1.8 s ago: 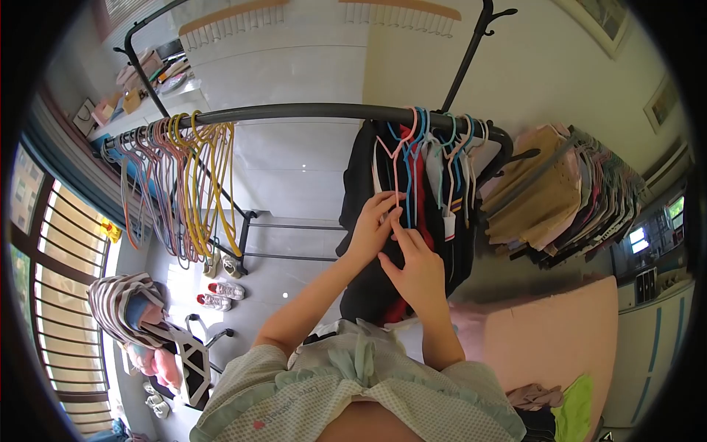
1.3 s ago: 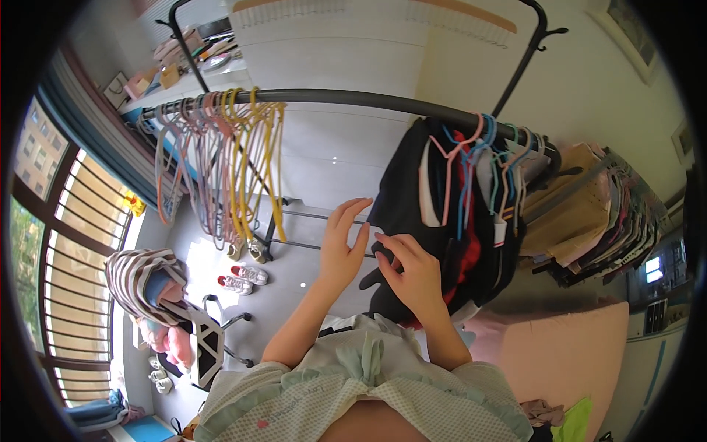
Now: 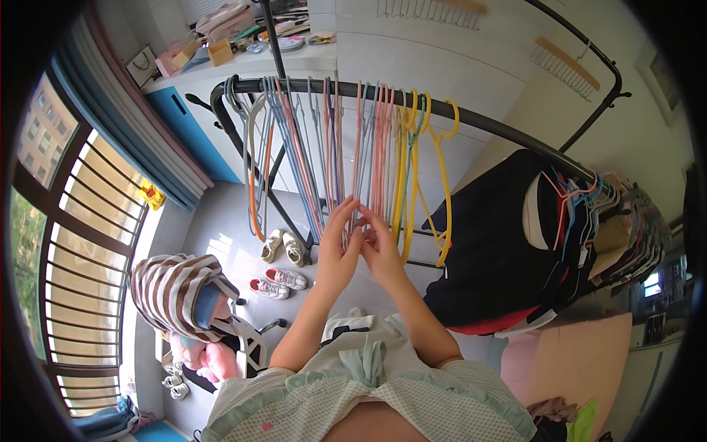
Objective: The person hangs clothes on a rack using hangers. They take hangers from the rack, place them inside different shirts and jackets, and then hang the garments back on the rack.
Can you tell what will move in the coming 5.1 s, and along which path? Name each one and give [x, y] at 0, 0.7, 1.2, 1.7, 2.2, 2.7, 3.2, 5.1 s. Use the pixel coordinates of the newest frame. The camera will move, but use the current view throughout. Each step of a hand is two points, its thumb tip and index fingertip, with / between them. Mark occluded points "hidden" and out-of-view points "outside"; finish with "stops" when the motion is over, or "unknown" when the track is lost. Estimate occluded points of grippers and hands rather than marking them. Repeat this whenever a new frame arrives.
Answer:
light blue hanger: [359, 171] [375, 183] [422, 224] [530, 325] [546, 385] [560, 420] [567, 435] outside
left hand: [355, 231]/[356, 201] [365, 212]/[362, 175] [407, 208]/[410, 169] [493, 287]/[498, 283] [524, 367]/[527, 363] [546, 393]/[551, 392] [561, 412]/[562, 412] outside
right hand: [354, 238]/[358, 207] [367, 253]/[366, 233] [431, 323]/[422, 308] [514, 390]/[503, 373] [530, 430]/[538, 418] outside [557, 431]/[559, 431] outside

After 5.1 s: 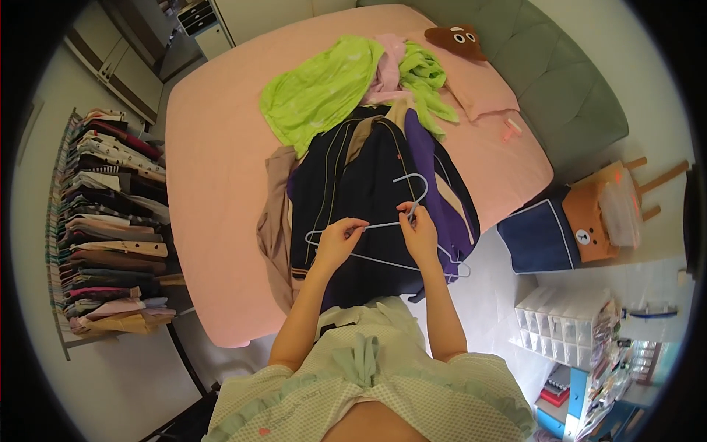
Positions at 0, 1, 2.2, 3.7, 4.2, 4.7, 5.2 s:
light blue hanger: [398, 225] [430, 224] [451, 195] [327, 378] [299, 380] [216, 384] [238, 395]
dark navy garment: [373, 204] [376, 204] [398, 236] [299, 395] [296, 428] [294, 419] [292, 409]
left hand: [360, 229]/[364, 224] [419, 186]/[397, 182] [390, 185]/[402, 174] outside outside outside outside
right hand: [400, 217]/[400, 210] [418, 219]/[429, 220] [439, 179]/[429, 171] [302, 364]/[291, 363] [277, 364]/[285, 370] [230, 364]/[255, 379] [225, 372]/[243, 380]

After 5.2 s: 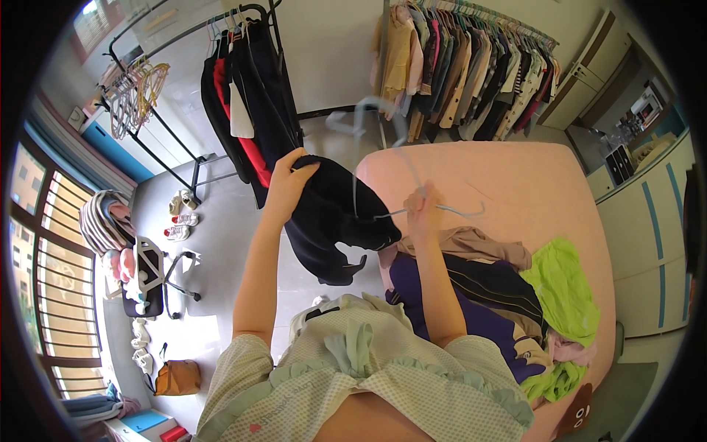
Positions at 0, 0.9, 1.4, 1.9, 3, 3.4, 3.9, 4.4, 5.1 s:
light blue hanger: [402, 182] [392, 200] [366, 188] [306, 171] [174, 148] [168, 123] [163, 97] [171, 76] [205, 45]
dark navy garment: [329, 219] [359, 226] [353, 235] [308, 232] [202, 172] [198, 148] [181, 121] [192, 100] [216, 77]
left hand: [313, 163]/[307, 169] [312, 183]/[305, 182] [302, 205]/[292, 200] [245, 208]/[236, 202] [198, 183]/[184, 169] [184, 158]/[170, 141] [169, 128]/[161, 109] [170, 110]/[168, 93] [203, 73]/[199, 58]
right hand: [433, 182]/[422, 196] [404, 189]/[416, 208] [370, 176]/[364, 182] [330, 168]/[325, 164] [172, 163]/[173, 151] [166, 132]/[166, 125] [158, 106]/[163, 100] [162, 84]/[170, 79] [199, 49]/[203, 47]

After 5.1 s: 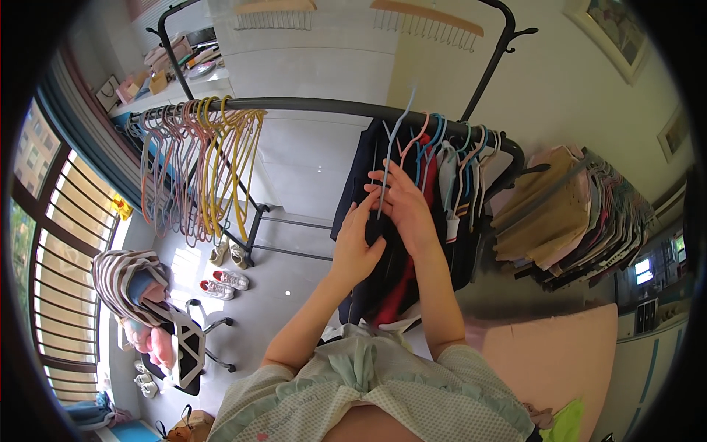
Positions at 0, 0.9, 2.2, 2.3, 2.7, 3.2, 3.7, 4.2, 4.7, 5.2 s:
dark navy garment: [365, 199] [370, 223] stops
green hanger: hidden hidden [234, 163] [234, 163] [234, 170] [247, 193] [318, 307] [406, 427] outside outside
left hand: [377, 238]/[374, 194] [335, 239]/[326, 202] [219, 208]/[219, 185] [220, 206]/[221, 185] [219, 205]/[218, 182] [220, 206]/[210, 169] [279, 248]/[275, 243] [367, 394]/[375, 397] outside outside
right hand: [391, 189]/[384, 164] [337, 230]/[345, 189] [218, 210]/[235, 183] [225, 203]/[239, 178] [225, 192]/[230, 174] [240, 231]/[239, 211] [317, 361]/[306, 342] outside outside outside

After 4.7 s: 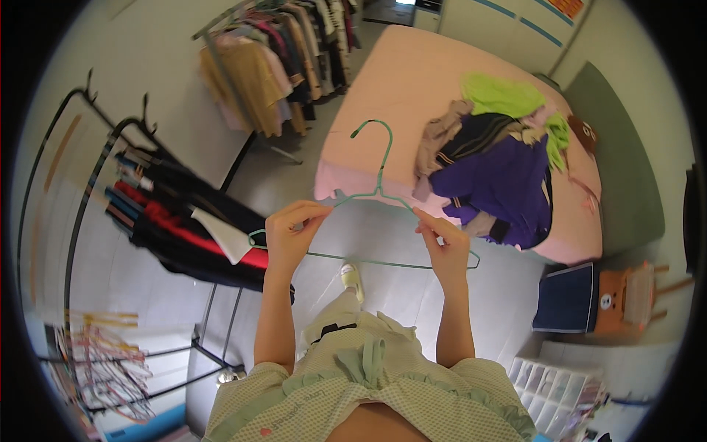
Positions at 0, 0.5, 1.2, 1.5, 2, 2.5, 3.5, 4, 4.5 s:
green hanger: [378, 199] [444, 154] [475, 147] [498, 137] [516, 136] [532, 146] [536, 185] [550, 212] [543, 189]
purple and beige jacket: [503, 188] [503, 188] [503, 188] [503, 188] [503, 188] [503, 188] [503, 188] [499, 207] [496, 209]
left hand: [322, 215]/[326, 206] [400, 154]/[403, 147] [453, 142]/[456, 139] [480, 133]/[484, 130] [501, 129]/[504, 128] [515, 138]/[518, 137] [525, 161]/[524, 153] [521, 169]/[520, 161] [532, 161]/[530, 161]
right hand: [423, 227]/[419, 209] [460, 176]/[462, 159] [479, 146]/[476, 143] [501, 137]/[497, 135] [518, 139]/[514, 135] [535, 148]/[538, 149] [544, 185]/[546, 187] [554, 213]/[553, 210] [548, 188]/[551, 191]

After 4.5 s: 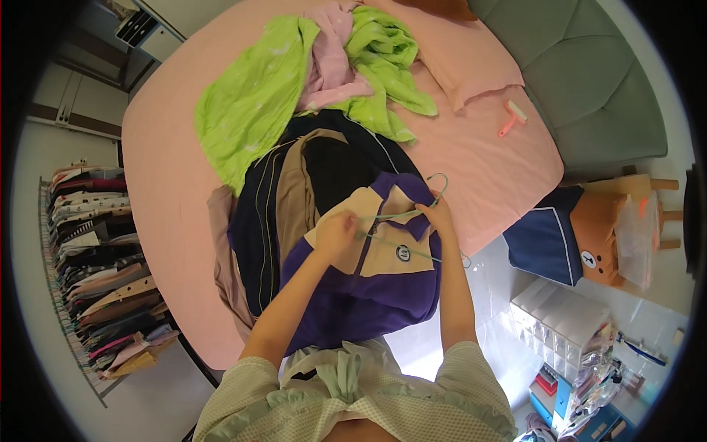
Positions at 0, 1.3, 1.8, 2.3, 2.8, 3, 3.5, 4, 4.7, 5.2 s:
green hanger: [411, 219] [423, 317] [397, 374] [363, 363] [441, 353] [456, 353] [383, 395] [290, 393] [287, 386] [256, 361]
purple and beige jacket: [370, 260] [356, 282] [347, 315] [347, 292] [356, 312] [344, 315] [338, 307] [317, 304] [326, 301] [322, 299]
left hand: [355, 223]/[354, 219] [347, 325]/[341, 324] [373, 402]/[371, 399] [304, 335]/[289, 308] [338, 395]/[333, 393] [308, 433]/[311, 435] [312, 413]/[305, 407] [269, 394]/[254, 382] [258, 395]/[254, 390] [236, 378]/[236, 372]
right hand: [418, 205]/[429, 192] [440, 312]/[431, 307] [387, 380]/[369, 355] [359, 366]/[349, 355] [444, 355]/[434, 340] [468, 354]/[459, 349] [373, 396]/[367, 393] [284, 395]/[284, 385] [341, 341]/[340, 335] [380, 320]/[353, 313]

